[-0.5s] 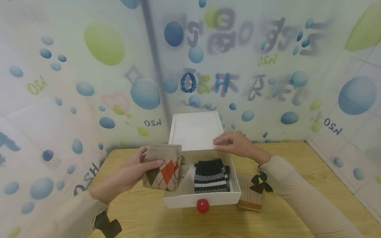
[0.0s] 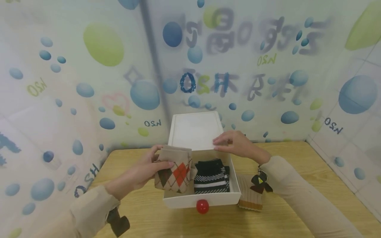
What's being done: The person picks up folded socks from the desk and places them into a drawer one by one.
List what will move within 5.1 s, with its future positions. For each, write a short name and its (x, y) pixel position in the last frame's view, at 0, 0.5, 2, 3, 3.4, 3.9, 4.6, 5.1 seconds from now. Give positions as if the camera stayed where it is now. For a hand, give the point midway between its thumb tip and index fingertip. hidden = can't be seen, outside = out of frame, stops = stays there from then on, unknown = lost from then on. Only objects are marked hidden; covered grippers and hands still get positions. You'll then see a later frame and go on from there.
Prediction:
tan argyle socks: (175, 170) (177, 173) (183, 179) (183, 180) (182, 180) (181, 180) (182, 182) (180, 178)
left hand: (168, 155) (169, 157) (179, 166) (182, 168) (183, 169) (182, 169) (180, 163) (166, 159)

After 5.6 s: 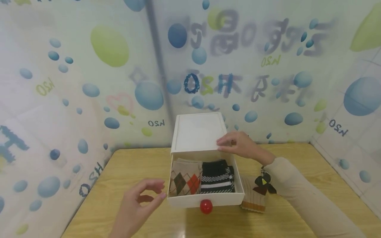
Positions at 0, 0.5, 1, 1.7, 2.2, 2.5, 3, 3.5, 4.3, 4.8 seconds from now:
white drawer with red knob: (205, 186) (205, 186) (205, 186) (205, 185) (205, 184) (204, 182) (203, 180) (203, 177) (203, 173) (203, 170)
left hand: (162, 189) (185, 214) (200, 212) (204, 208) (202, 205) (201, 203) (201, 199) (200, 195) (200, 187) (199, 181)

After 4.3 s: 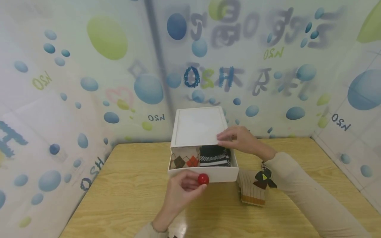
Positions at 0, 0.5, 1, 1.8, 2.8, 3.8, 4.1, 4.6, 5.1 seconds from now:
white drawer with red knob: (203, 169) (203, 165) (202, 162) (202, 156) stops
left hand: (200, 183) (199, 177) (199, 170) (199, 162) (198, 157) (179, 144) (180, 148) stops
right hand: (215, 142) (215, 142) (215, 142) (215, 143) (215, 143) (215, 143) (215, 143) (217, 143) (228, 150)

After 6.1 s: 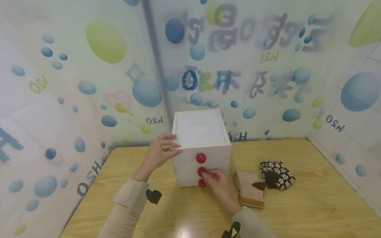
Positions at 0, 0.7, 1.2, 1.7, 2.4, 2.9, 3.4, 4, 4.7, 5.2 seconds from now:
white drawer with red knob: (202, 170) (203, 171) (203, 176) (203, 182) (204, 190) stops
right hand: (200, 172) (200, 174) (201, 184) (203, 197) (205, 216) (204, 220) (206, 222) (241, 224) (248, 174) (245, 170)

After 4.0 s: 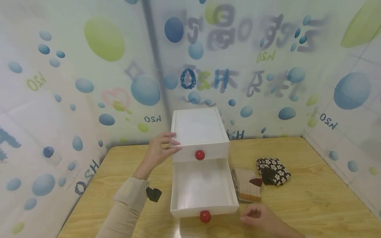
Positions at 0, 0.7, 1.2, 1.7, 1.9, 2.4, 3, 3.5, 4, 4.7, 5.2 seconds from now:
right hand: (240, 219) (246, 171) (243, 167) (240, 172) stops

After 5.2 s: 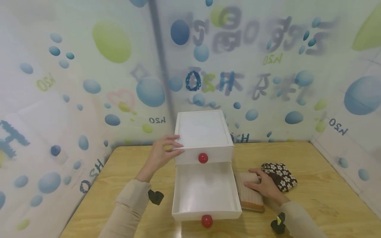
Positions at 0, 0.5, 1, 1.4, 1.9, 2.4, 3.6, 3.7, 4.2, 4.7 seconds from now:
beige ribbed socks with orange cuff: (251, 191) (251, 192) (252, 193) (253, 191) (259, 183) (260, 178) (220, 185) (217, 186) (208, 186) (200, 188)
right hand: (244, 176) (246, 176) (247, 177) (249, 174) (255, 165) (254, 160) (213, 167) (210, 168) (204, 168) (198, 170)

